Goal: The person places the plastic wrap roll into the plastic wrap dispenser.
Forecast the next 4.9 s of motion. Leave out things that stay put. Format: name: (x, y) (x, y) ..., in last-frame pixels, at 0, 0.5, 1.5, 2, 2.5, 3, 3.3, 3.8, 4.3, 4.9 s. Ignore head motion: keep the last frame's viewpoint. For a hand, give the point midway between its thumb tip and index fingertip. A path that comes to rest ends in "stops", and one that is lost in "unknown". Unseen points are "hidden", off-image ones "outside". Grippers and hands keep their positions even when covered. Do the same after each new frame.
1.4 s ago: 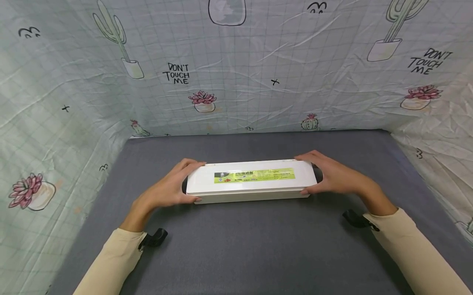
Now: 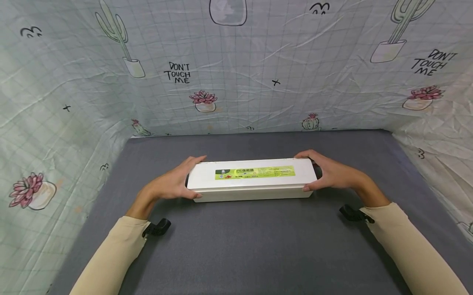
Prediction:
left hand: (202, 176) (201, 179) (202, 179) (211, 180) stops
right hand: (299, 172) (299, 173) (297, 175) (287, 178) stops

